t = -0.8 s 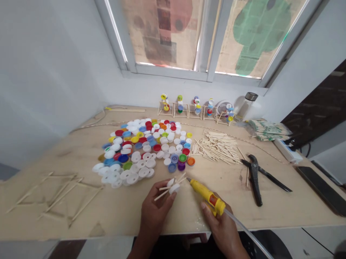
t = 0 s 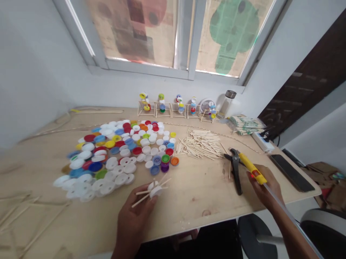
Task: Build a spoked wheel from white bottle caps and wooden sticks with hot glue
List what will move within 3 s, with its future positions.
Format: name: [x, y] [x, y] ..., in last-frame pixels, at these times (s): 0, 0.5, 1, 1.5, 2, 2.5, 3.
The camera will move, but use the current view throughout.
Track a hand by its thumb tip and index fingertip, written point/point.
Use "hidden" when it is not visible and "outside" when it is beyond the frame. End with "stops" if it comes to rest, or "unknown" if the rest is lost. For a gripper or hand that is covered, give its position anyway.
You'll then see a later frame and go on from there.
yellow hot glue gun: [253, 170] [245, 168] [242, 173] stops
white cap wheel with wooden stick spokes: [155, 189] [154, 190] [152, 191] [147, 191] [147, 191] [148, 191] [150, 192]
green bottle cap: [165, 159] [165, 159] [165, 159] [165, 159] [165, 159] [171, 166] [167, 180]
left hand: [157, 196]/[150, 189] [157, 196]/[150, 190] [154, 197]/[149, 190] [149, 198]/[143, 190] [148, 198]/[144, 189] [149, 197]/[145, 190] [152, 198]/[148, 191]
right hand: [249, 175]/[250, 170] [250, 174]/[246, 167] [264, 179]/[261, 167] [181, 165]/[177, 159] [165, 165]/[163, 157] [172, 169]/[166, 164] [169, 183]/[161, 178]

